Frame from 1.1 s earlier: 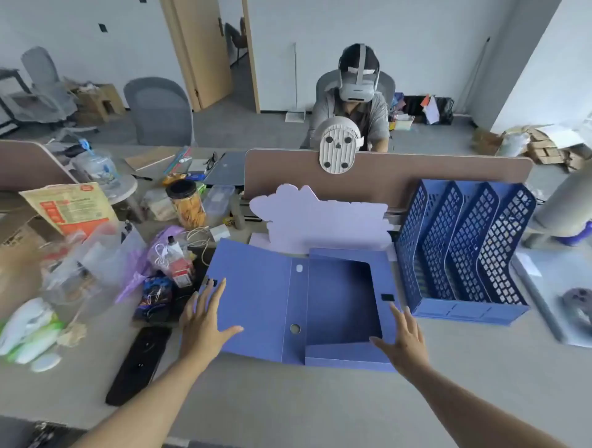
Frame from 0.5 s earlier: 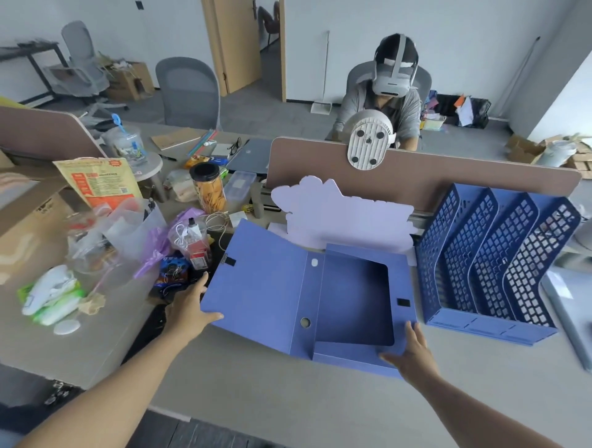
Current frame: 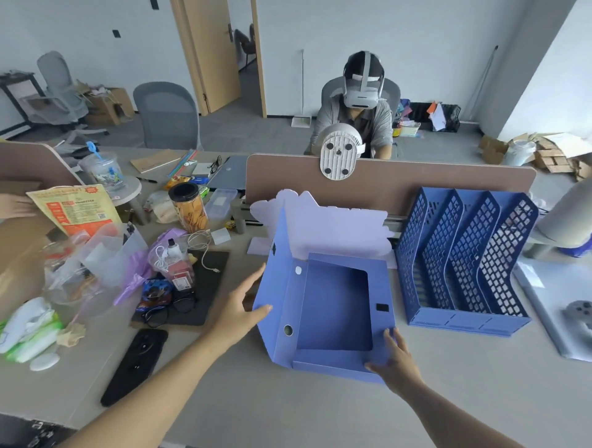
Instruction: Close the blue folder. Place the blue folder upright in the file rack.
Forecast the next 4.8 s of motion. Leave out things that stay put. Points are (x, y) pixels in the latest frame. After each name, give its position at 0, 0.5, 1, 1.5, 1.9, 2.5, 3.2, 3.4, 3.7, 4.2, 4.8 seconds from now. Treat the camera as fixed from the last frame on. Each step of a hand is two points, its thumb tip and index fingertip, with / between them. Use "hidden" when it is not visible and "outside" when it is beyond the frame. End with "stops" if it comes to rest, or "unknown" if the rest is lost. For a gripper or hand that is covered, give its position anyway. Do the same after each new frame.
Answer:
blue box folder: (328, 310) (343, 308) (345, 306) (352, 310) (353, 313) (351, 309) (356, 264) (377, 257) (450, 257) (497, 251) (476, 208)
left hand: (271, 306)/(269, 264) (337, 310)/(328, 277) (336, 318)/(306, 291) (353, 330)/(318, 293) (354, 332)/(323, 292) (356, 327)/(324, 280) (344, 295)/(319, 232) (361, 291)/(338, 225) (430, 282)/(407, 217) (535, 217)/(510, 182) (507, 221)/(484, 175)
right hand: (369, 363)/(387, 330) (350, 282)/(356, 263) (379, 323)/(383, 291) (387, 346)/(395, 314) (390, 356)/(397, 322) (378, 337)/(393, 302) (396, 271)/(428, 238) (420, 269)/(438, 246) (484, 275)/(523, 254) (494, 258)/(539, 250) (465, 244)/(505, 233)

